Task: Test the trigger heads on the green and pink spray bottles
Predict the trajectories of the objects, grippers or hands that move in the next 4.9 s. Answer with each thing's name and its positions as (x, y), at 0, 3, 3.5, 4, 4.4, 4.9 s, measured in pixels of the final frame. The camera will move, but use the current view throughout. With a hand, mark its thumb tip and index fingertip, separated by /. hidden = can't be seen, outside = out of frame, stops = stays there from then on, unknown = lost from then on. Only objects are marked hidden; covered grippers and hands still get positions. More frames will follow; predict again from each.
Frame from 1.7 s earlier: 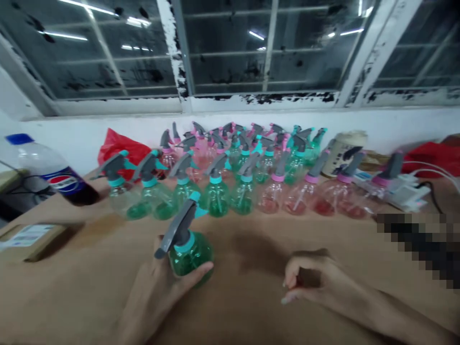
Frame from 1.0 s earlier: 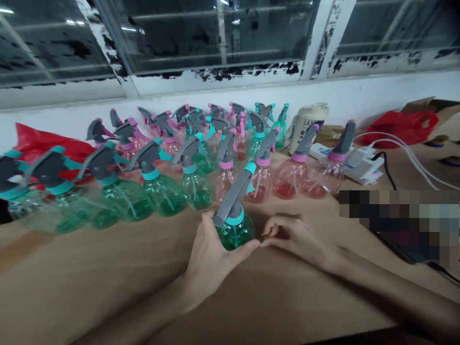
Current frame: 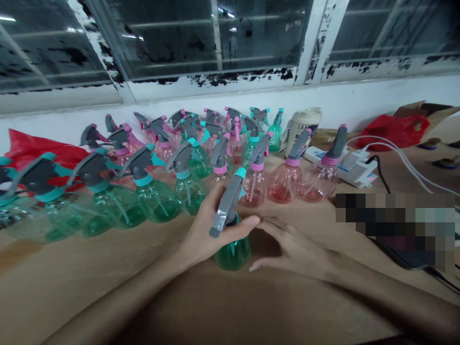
green spray bottle with grey and teal trigger: (231, 240) hidden (214, 239) (213, 240) stops
right hand: (254, 268)/(245, 225) (251, 246)/(242, 232) (251, 248)/(241, 231) (251, 248)/(241, 233) (252, 247)/(242, 236) (253, 248)/(242, 236)

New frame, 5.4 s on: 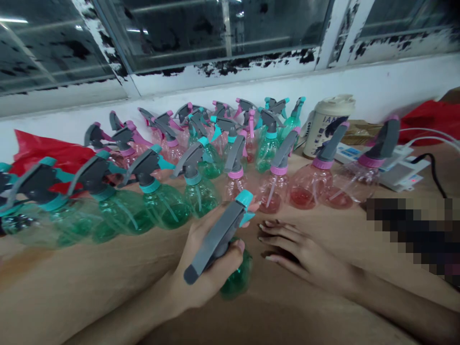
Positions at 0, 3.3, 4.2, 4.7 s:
left hand: (237, 241)/(248, 233) (236, 236)/(246, 229) (239, 240)/(250, 234) (238, 239)/(253, 220)

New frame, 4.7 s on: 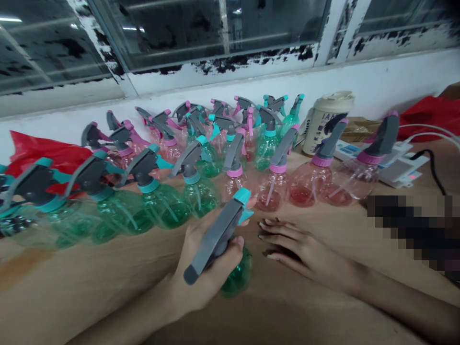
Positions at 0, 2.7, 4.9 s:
green spray bottle with grey and teal trigger: (234, 265) hidden outside
right hand: (273, 260)/(259, 241) (273, 259)/(259, 241) (134, 318)/(136, 298)

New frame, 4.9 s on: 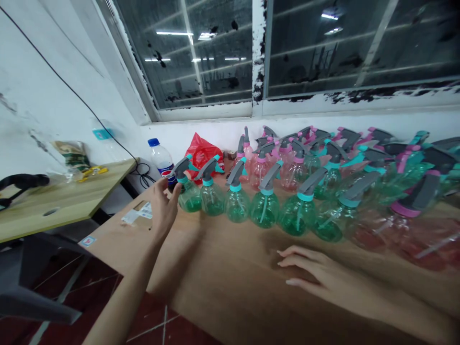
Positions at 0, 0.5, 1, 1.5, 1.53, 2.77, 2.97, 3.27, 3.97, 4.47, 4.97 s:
green spray bottle with grey and teal trigger: (211, 196) (213, 194) (203, 217) (311, 309) (320, 311) outside outside outside outside outside outside
left hand: (180, 184)/(171, 178) (215, 190)/(207, 180) (207, 211)/(195, 206) outside/(297, 291) outside/(305, 292) outside outside outside outside outside outside
right hand: (291, 284)/(278, 268) (319, 309)/(300, 288) (303, 304)/(290, 294) outside/(327, 286) outside/(330, 285) outside/(418, 271) outside/(419, 273) outside/(441, 273) (454, 344)/(424, 273) (455, 338)/(416, 281) (448, 321)/(418, 281)

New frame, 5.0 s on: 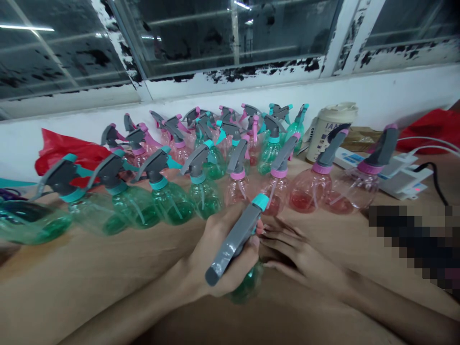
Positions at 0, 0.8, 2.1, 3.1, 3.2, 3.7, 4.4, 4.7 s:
left hand: (255, 240)/(265, 234) (256, 237)/(262, 232) (257, 236)/(263, 227) (260, 234)/(259, 233) (260, 234)/(260, 233) (258, 235)/(263, 228) (252, 239)/(258, 233) (255, 238)/(271, 226)

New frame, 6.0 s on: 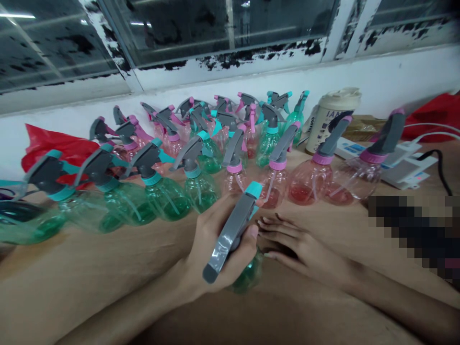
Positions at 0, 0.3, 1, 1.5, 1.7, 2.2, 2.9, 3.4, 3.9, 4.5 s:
green spray bottle with grey and teal trigger: (242, 265) (241, 263) (242, 264) (243, 267) (241, 266) (170, 290) outside (23, 243) (49, 225) (46, 223)
left hand: (253, 228)/(261, 210) (252, 225)/(261, 219) (264, 238)/(267, 213) (265, 255)/(268, 208) (250, 259)/(244, 213) (162, 295)/(169, 259) outside unknown
right hand: (272, 257)/(257, 237) (271, 256)/(257, 236) (271, 256)/(258, 235) (271, 257)/(257, 237) (269, 257)/(257, 237) (270, 256)/(257, 239) (142, 287)/(133, 271) (65, 247)/(74, 215) (63, 227)/(86, 188) (67, 227)/(93, 201)

